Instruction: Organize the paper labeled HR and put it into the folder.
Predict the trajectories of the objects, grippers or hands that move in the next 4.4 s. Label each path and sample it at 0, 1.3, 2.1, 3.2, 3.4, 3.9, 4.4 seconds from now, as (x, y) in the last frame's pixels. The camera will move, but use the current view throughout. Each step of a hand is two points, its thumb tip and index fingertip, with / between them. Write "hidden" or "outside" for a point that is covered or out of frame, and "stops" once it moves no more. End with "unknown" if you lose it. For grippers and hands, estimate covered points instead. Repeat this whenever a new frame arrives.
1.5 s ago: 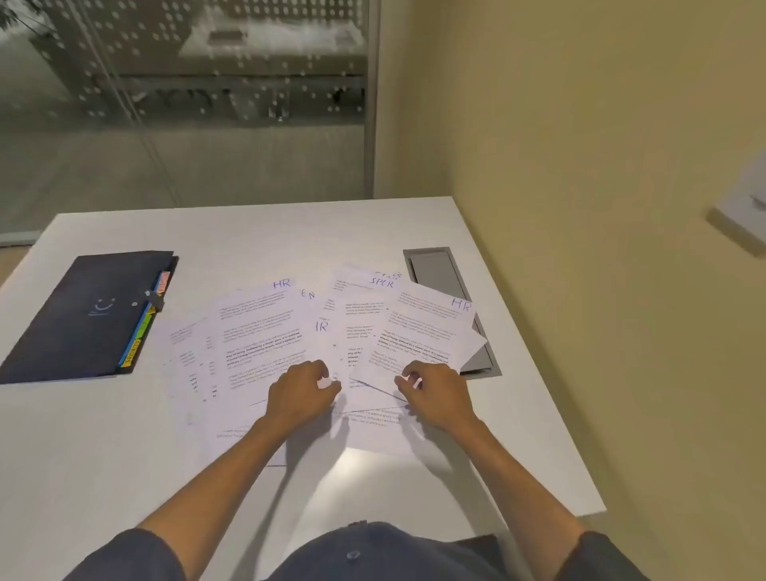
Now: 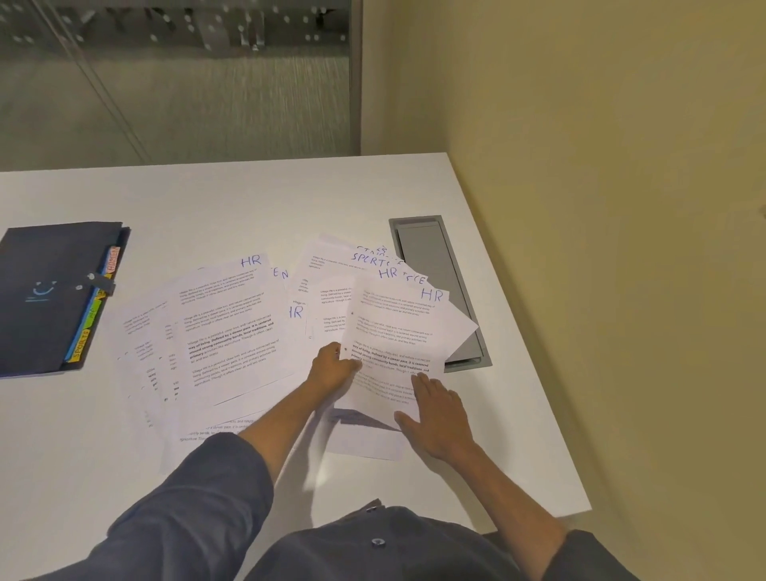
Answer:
paper sheet labeled HR: (393, 352) (265, 345) (264, 342) (217, 331) (208, 327) (206, 326) hidden
paper sheet labeled HR: (383, 277) (369, 334) (369, 335) (319, 310) (306, 306) (294, 313) (280, 318)
left hand: (357, 366)/(353, 357) (218, 371)/(221, 350) (217, 367)/(218, 346) (226, 349)/(229, 327) (222, 341)/(232, 322) (236, 343)/(241, 325) (232, 345)/(237, 329)
right hand: (397, 408)/(415, 374) (390, 352)/(408, 345) (401, 342)/(420, 334) (370, 315)/(365, 309) (353, 314)/(350, 300) (328, 319)/(328, 304) (314, 330)/(316, 318)

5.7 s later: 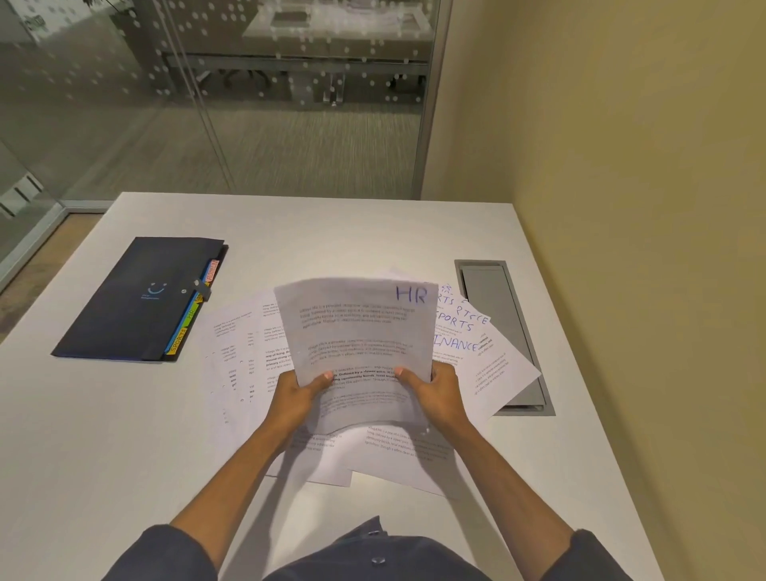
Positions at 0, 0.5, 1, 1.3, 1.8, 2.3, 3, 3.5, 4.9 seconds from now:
paper sheet labeled HR: (359, 355) (356, 354) (285, 349) (240, 348) (227, 352) (233, 338) (251, 337) hidden hidden
paper sheet labeled HR: hidden hidden hidden (323, 333) (317, 334) (370, 283) (321, 320) (328, 322) (339, 332)
left hand: (333, 373)/(331, 361) (322, 365)/(325, 354) (250, 358)/(253, 344) (207, 357)/(211, 344) (191, 362)/(197, 352) (201, 351)/(203, 337) (272, 331)/(282, 318) (288, 326)/(289, 313) (310, 340)/(306, 323)
right hand: (398, 369)/(401, 357) (394, 350)/(393, 339) (366, 339)/(360, 338) (335, 348)/(345, 350) (337, 341)/(344, 342) (407, 297)/(405, 287) (370, 314)/(368, 304) (366, 313)/(365, 306) (368, 325)/(373, 314)

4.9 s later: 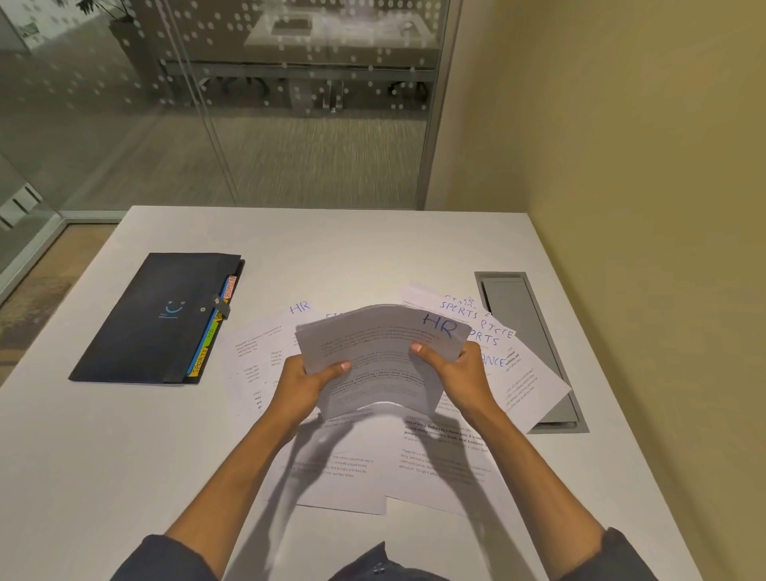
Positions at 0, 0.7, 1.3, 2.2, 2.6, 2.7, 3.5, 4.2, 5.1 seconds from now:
paper sheet labeled HR: (381, 357) (354, 351) (332, 344) (264, 355) (273, 352) (275, 351) (278, 345) (276, 356) (276, 332)
paper sheet labeled HR: hidden hidden hidden (348, 384) (348, 384) (348, 384) (348, 384) (356, 394) (396, 321)
paper sheet labeled FINANCE: (445, 434) (445, 434) (445, 434) (445, 434) (445, 434) (445, 434) (433, 396) (446, 437) (446, 437)
left hand: (350, 366)/(346, 348) (329, 352)/(328, 342) (296, 365)/(298, 349) (229, 380)/(233, 369) (239, 378)/(242, 365) (240, 377)/(244, 365) (241, 372)/(244, 357) (238, 380)/(240, 365) (238, 361)/(240, 343)
right hand: (411, 349)/(416, 338) (402, 362)/(399, 363) (368, 355)/(368, 349) (391, 372)/(393, 360) (393, 363)/(395, 351) (394, 365)/(394, 351) (399, 358)/(395, 353) (367, 371)/(386, 367) (458, 288)/(453, 281)

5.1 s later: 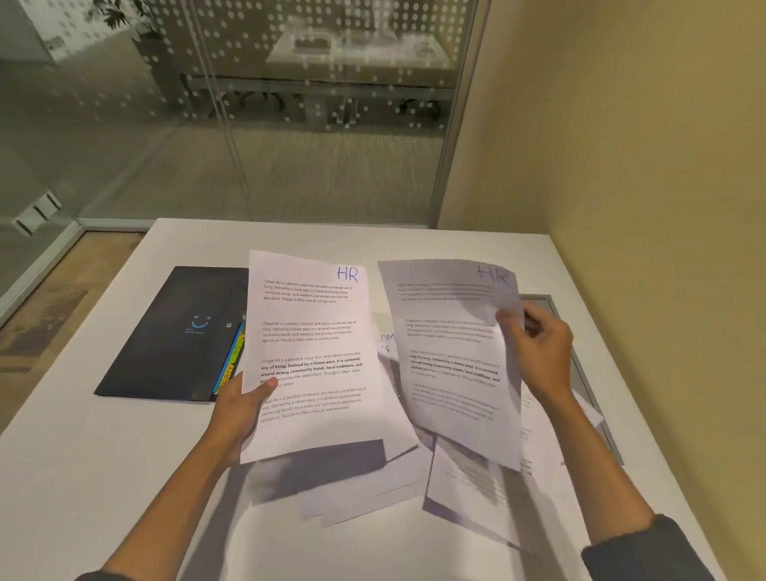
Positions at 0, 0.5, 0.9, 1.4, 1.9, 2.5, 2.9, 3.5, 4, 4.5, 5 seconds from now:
paper sheet labeled HR: (311, 353) (341, 349) (356, 352) hidden hidden hidden hidden hidden hidden hidden hidden
paper sheet labeled HR: (455, 353) (464, 354) (443, 361) (434, 359) (424, 364) (426, 384) (425, 390) (425, 376) (438, 345) (410, 313) (404, 287)
left hand: (274, 383)/(275, 364) (339, 377)/(341, 361) (385, 386)/(392, 369) (380, 335)/(392, 329) (376, 368)/(385, 352) (389, 356)/(391, 346) (391, 381)/(392, 368) (392, 365)/(393, 356) (392, 395)/(397, 378) (374, 351)/(364, 341) (369, 333)/(361, 315)
right hand: (502, 316)/(497, 309) (506, 305)/(502, 301) (484, 308)/(488, 302) (484, 303)/(485, 298) (450, 354)/(454, 346) (459, 350)/(464, 350) (454, 375)/(461, 366) (463, 379)/(463, 371) (481, 361)/(484, 363) (459, 342)/(453, 331) (447, 319)/(446, 323)

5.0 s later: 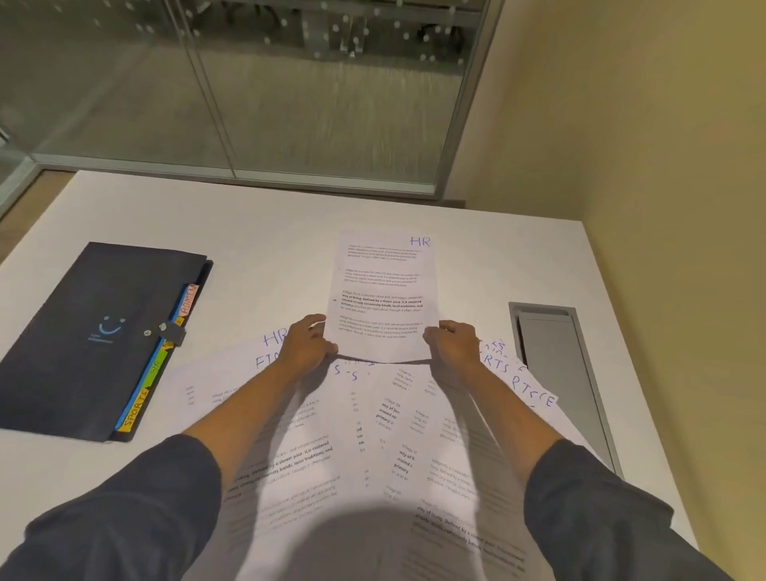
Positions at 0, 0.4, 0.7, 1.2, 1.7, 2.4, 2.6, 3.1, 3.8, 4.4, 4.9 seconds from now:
paper sheet labeled HR: (261, 344) (261, 344) (261, 344) (270, 349) (242, 335) (344, 295) (362, 334) (376, 310) (385, 292) stops
paper sheet labeled FINANCE: (473, 503) (473, 503) (473, 503) (473, 503) (473, 503) (473, 503) (473, 503) (473, 503) (473, 503) (480, 503) (487, 525)
paper sheet labeled FINANCE: (281, 455) (281, 455) (281, 455) (281, 455) (281, 455) (281, 455) (281, 455) (281, 455) (281, 455) (282, 488) (276, 516)
paper sheet labeled FINANCE: hidden hidden hidden hidden hidden hidden hidden hidden hidden (234, 392) (213, 431)
paper sheet labeled ADMIN: hidden (361, 365) (361, 365) (361, 365) (361, 365) (361, 365) (361, 365) (361, 365) (361, 365) (362, 372) (355, 392)
paper sheet labeled SPORTS: (507, 399) (507, 399) (507, 399) (507, 399) (507, 399) (507, 399) (507, 399) (507, 399) (506, 398) (505, 398) (510, 415)
left hand: (331, 355)/(325, 326) (295, 339)/(296, 316) (257, 349)/(246, 347) (264, 340)/(266, 343) (259, 285)/(270, 283) (279, 314)/(281, 300) (296, 370)/(304, 348) (325, 331)/(324, 318) (340, 316)/(332, 298) (347, 450)/(324, 400) (344, 534)/(318, 466)
right hand: (436, 346)/(434, 351) (417, 353)/(420, 333) (336, 417)/(337, 379) (326, 462)/(325, 413) (311, 397)/(342, 353) (400, 303)/(403, 288) (407, 323)/(413, 318) (424, 348)/(424, 337) (426, 317)/(440, 312) (411, 443)/(432, 409) (416, 539)/(442, 474)

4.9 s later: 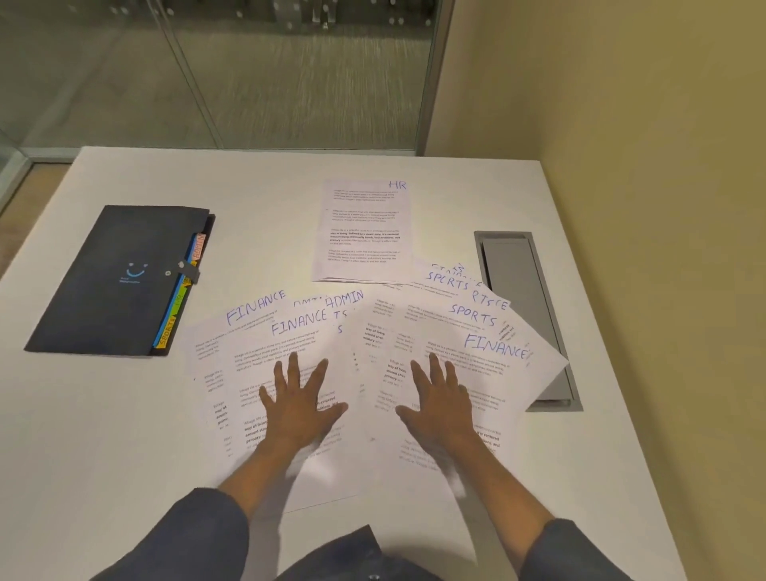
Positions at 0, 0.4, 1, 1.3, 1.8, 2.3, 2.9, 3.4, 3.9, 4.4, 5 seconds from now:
paper sheet labeled FINANCE: (461, 404) (485, 419) (496, 433) (493, 437) (502, 441) (505, 431) (498, 425) (508, 426) (523, 434) (519, 424) (522, 420)
paper sheet labeled FINANCE: (290, 389) (270, 402) (241, 417) (233, 417) (243, 434) (248, 443) (248, 443) (248, 443) (243, 426) (246, 403) (246, 403)
paper sheet labeled FINANCE: (233, 333) (233, 333) (217, 337) (212, 334) (221, 338) stops
paper sheet labeled ADMIN: (345, 303) (345, 306) (342, 309) (340, 309) (342, 312) (344, 311) (344, 309) (344, 307) (332, 301) stops
paper sheet labeled SPORTS: (474, 315) (477, 319) (509, 340) (506, 341) (507, 343) (507, 338) (503, 335) (512, 337) (519, 341) (492, 328) (436, 332)
paper sheet labeled SPORTS: (449, 280) (449, 284) (444, 282) (441, 285) (442, 287) (440, 285) (440, 287) (447, 291) (451, 296) (386, 306) (357, 305)
left hand: (344, 404)/(320, 361) (340, 410)/(325, 361) (333, 416)/(314, 370) (330, 421)/(315, 376) (320, 413)/(299, 374) (309, 324)/(302, 302) (324, 348)/(311, 301) (325, 339)/(308, 300) (362, 348)/(346, 312) (358, 354)/(347, 311) (396, 354)/(384, 311)
right hand: (400, 404)/(419, 359) (398, 401)/(417, 359) (376, 399)/(398, 359) (354, 403)/(374, 364) (331, 418)/(347, 377) (336, 391)/(349, 344) (328, 361)/(351, 327) (331, 367)/(355, 328) (372, 368)/(409, 327) (378, 370)/(405, 330) (408, 368)/(427, 331)

